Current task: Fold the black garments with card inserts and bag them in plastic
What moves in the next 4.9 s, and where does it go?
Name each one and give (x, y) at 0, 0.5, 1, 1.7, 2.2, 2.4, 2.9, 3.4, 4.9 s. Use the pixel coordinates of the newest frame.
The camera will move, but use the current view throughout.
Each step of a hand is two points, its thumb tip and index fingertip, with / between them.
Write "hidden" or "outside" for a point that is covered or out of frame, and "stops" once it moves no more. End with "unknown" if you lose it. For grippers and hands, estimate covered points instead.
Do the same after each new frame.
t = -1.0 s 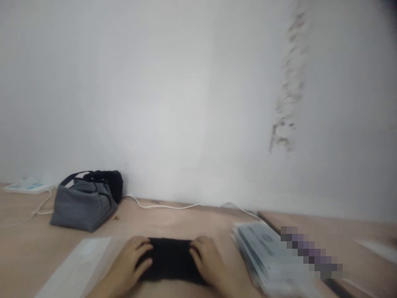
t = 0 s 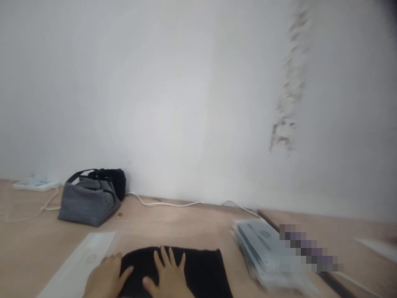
black balaclava-style garment: (174, 272) (176, 270) (192, 273) (172, 274) (170, 263) (175, 263) (173, 272) (178, 280) (197, 265)
frosted plastic bag with logo: (79, 263) (79, 263) (79, 263) (79, 263) (79, 263) (79, 263) (79, 263) (79, 263) (149, 266)
left hand: (127, 265)/(122, 260) (145, 246)/(140, 239) (183, 275)/(191, 265) (127, 232)/(130, 224) unknown
right hand: (145, 277)/(155, 251) (209, 260)/(210, 251) (218, 279)/(214, 263) (174, 246)/(177, 241) (152, 297)/(154, 268) (170, 295)/(164, 281) (191, 274)/(182, 262) (198, 253)/(194, 260) (202, 291)/(191, 264)

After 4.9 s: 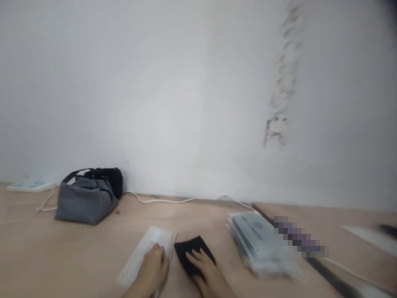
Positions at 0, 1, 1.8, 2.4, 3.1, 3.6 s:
black balaclava-style garment: (194, 257) (185, 255) (182, 257) (181, 259) hidden hidden
frosted plastic bag with logo: (146, 258) (150, 261) (152, 262) (154, 262) (164, 262) (168, 255)
left hand: (163, 257)/(165, 263) (167, 254)/(169, 264) (172, 253)/(176, 256) (176, 258)/(179, 263) unknown
right hand: (198, 280)/(187, 256) (176, 268)/(171, 250) unknown

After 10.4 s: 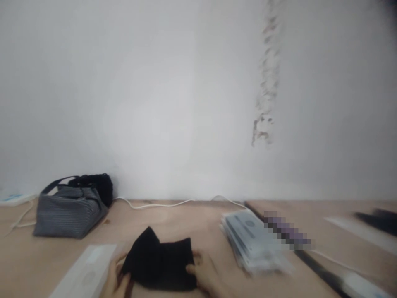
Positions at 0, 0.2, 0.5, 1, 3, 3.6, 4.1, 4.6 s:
black balaclava-style garment: (161, 263) (166, 262) (176, 258) (162, 262) (152, 264) stops
frosted plastic bag with logo: (251, 235) (251, 235) (251, 235) (251, 235) (251, 235) (246, 233) (201, 231) (151, 268)
left hand: (126, 269)/(127, 253) (134, 279)/(137, 254) (165, 262)/(166, 253) (124, 260)/(125, 237) outside/(160, 273) (153, 282)/(156, 262) (153, 259)/(161, 260) (139, 268)/(138, 245)
right hand: (188, 268)/(187, 255) (198, 260)/(196, 247) (208, 258)/(206, 249) (205, 248)/(203, 238) (168, 286)/(173, 259) (240, 235)/(236, 233) (201, 241)/(197, 234) unknown

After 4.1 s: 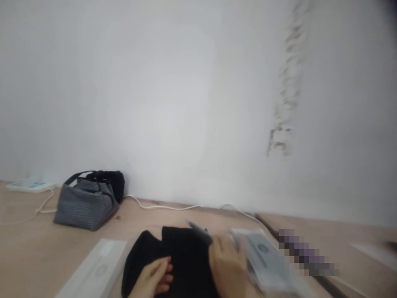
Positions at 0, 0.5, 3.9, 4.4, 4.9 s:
frosted plastic bag with logo: (214, 240) (163, 270) (102, 265) (97, 268) (97, 268)
left hand: (165, 261)/(171, 263) (151, 269)/(150, 245) (89, 251)/(90, 245) (167, 286)/(169, 264) (184, 257)/(183, 253)

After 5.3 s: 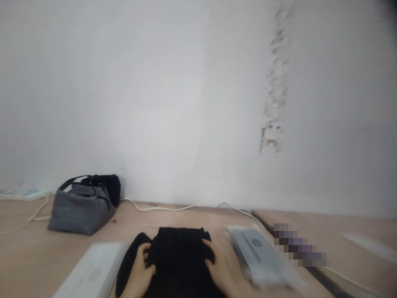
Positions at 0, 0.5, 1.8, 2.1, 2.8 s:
black balaclava-style garment: (143, 247) (143, 247) (160, 257) (159, 262) (165, 257)
black fabric garment: (180, 265) (180, 273) (178, 272) (178, 275) (174, 264)
left hand: (152, 266)/(152, 244) (152, 253)/(154, 247) outside/(129, 296) (145, 290)/(147, 292) (137, 234)/(142, 229)
right hand: (210, 264)/(203, 243) (210, 268)/(202, 256) (216, 294)/(210, 290) (198, 289)/(195, 292) (199, 235)/(190, 224)

